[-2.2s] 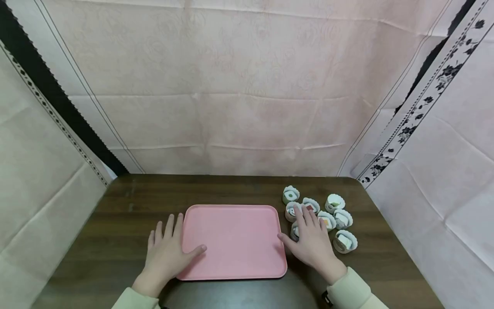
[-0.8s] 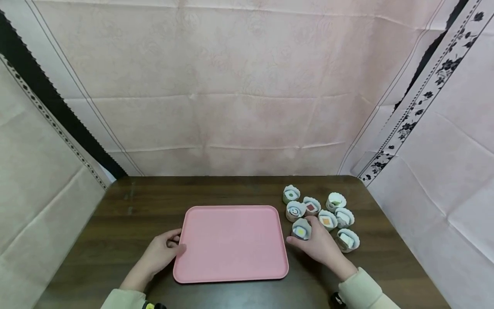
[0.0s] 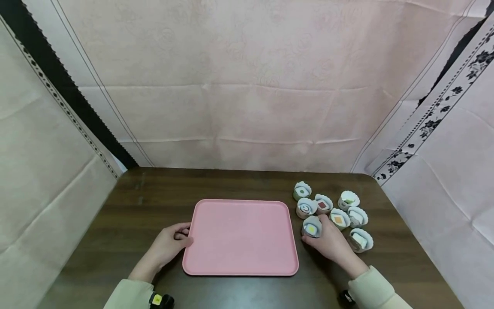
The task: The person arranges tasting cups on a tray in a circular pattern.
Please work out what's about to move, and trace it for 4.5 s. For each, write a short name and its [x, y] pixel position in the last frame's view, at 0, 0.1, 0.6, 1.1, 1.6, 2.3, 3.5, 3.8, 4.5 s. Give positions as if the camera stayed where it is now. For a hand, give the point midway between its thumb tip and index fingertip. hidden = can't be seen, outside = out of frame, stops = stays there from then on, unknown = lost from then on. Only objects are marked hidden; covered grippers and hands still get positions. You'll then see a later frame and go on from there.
tasting cup with yellow square: [312, 227] [312, 227] [307, 223] [286, 218] [270, 218] [262, 221] [247, 208] stops
right hand: [308, 226] [308, 226] [303, 221] [282, 219] [267, 216] [259, 221] [245, 211] stops

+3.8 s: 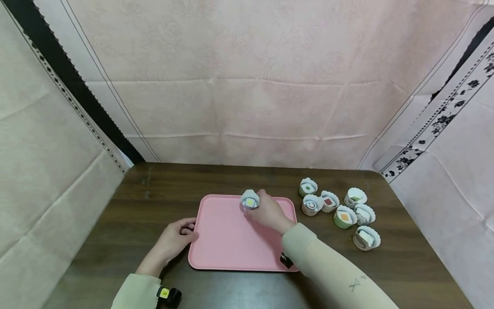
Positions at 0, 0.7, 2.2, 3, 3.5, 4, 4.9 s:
tasting cup with pale green square: [367, 239] [367, 239] [367, 239] [367, 239] [367, 239] [366, 235] [352, 232]
right hand: [249, 204] [250, 205] [345, 215] [357, 218] [358, 224] [360, 234] [346, 230]

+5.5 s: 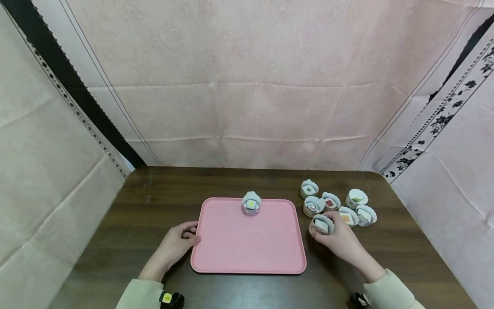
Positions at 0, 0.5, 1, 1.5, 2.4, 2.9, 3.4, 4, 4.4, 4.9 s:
tasting cup with pale green square: [323, 226] [299, 221] [283, 219] [279, 222] [276, 227] [264, 225] [255, 222] [248, 222] [243, 220] [238, 219]
right hand: [315, 223] [292, 220] [278, 219] [274, 223] [272, 230] [261, 228] [254, 226] [249, 227] [244, 225] [241, 224]

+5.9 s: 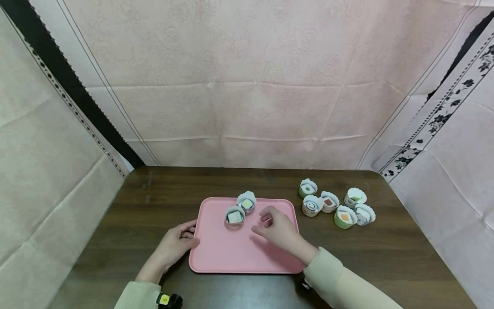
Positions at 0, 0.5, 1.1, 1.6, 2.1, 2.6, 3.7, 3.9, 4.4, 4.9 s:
green tasting cup with orange square: [345, 217] [345, 217] [345, 217] [345, 217] [345, 217] [342, 218] [341, 219] [342, 220] [339, 220] [326, 218]
right hand: [255, 222] [302, 220] [340, 220] [349, 222] [347, 219] [342, 219] [339, 220] [339, 221] [335, 219] [323, 215]

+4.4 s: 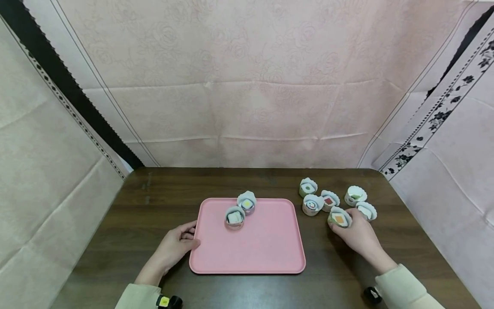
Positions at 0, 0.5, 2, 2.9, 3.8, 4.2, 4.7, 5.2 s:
green tasting cup with orange square: [340, 219] [327, 218] [269, 231] [265, 233] [253, 234] [244, 236] [237, 237] [236, 238]
right hand: [336, 218] [323, 215] [264, 233] [261, 236] [253, 239] [244, 240] [237, 240] [236, 241]

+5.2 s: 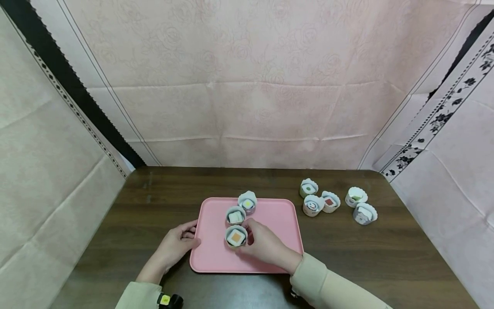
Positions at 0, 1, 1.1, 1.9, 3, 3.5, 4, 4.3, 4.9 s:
right hand: [236, 240] [236, 240] [239, 239] [304, 216] [362, 203] [361, 206] [360, 209] [360, 210] [359, 213]

